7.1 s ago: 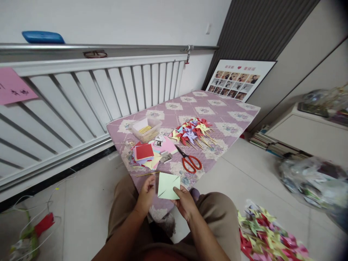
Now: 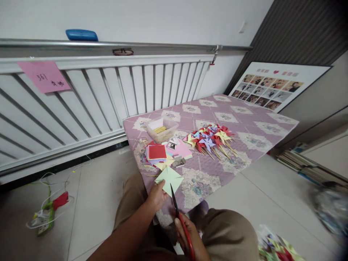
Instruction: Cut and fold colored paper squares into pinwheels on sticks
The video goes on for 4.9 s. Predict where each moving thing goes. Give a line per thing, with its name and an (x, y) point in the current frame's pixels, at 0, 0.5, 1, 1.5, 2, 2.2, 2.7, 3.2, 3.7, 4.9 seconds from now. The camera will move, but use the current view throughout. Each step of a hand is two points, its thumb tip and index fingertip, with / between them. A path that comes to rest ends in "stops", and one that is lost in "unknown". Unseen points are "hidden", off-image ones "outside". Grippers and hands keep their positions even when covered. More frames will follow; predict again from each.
light green paper square: (169, 180) (169, 180) (168, 180) (176, 201) (184, 203) (182, 201) (173, 189) (167, 181) (168, 181) (171, 185)
red-handled scissors: (179, 220) (179, 219) (189, 216) (201, 211) (204, 211) (202, 209) (200, 218) (184, 232) stops
left hand: (166, 180)/(167, 178) (167, 180)/(167, 178) (166, 180)/(165, 178) (168, 195)/(171, 187) (170, 196)/(179, 204) (176, 203)/(179, 202) (170, 189)/(170, 186) (165, 181)/(164, 178) (165, 183)/(164, 179) (168, 185)/(169, 181)

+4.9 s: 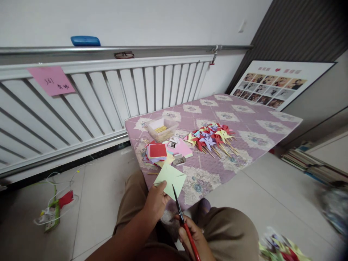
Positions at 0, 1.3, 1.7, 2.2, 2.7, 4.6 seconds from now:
light green paper square: (170, 181) (170, 180) (170, 181) (175, 190) (181, 201) (172, 179)
red-handled scissors: (184, 223) (184, 222) (184, 222) (202, 216) (201, 210) (185, 228)
right hand: (178, 227)/(173, 217) (178, 225)/(174, 217) (179, 227)/(174, 216) (196, 214)/(192, 205) (189, 204)/(187, 197) (183, 234)/(176, 221)

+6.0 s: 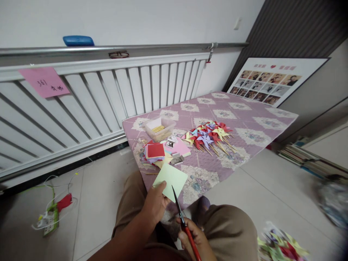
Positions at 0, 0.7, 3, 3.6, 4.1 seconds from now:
red-handled scissors: (185, 225) (201, 223) hidden (185, 226) (185, 224)
right hand: (179, 229)/(174, 222) (196, 224)/(190, 212) unknown

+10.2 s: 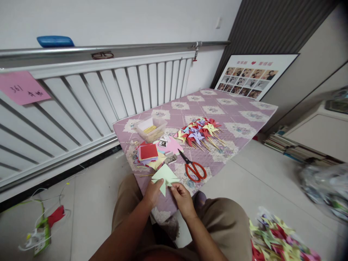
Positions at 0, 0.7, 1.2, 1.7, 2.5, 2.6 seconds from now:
light green paper square: (165, 178) (165, 179) (165, 179) (165, 179) (169, 188) (170, 190)
right hand: (171, 187)/(170, 188) (170, 184)/(171, 189) (170, 184)/(170, 188) (170, 184)/(170, 189) (180, 185)/(179, 183) (176, 187)/(173, 186)

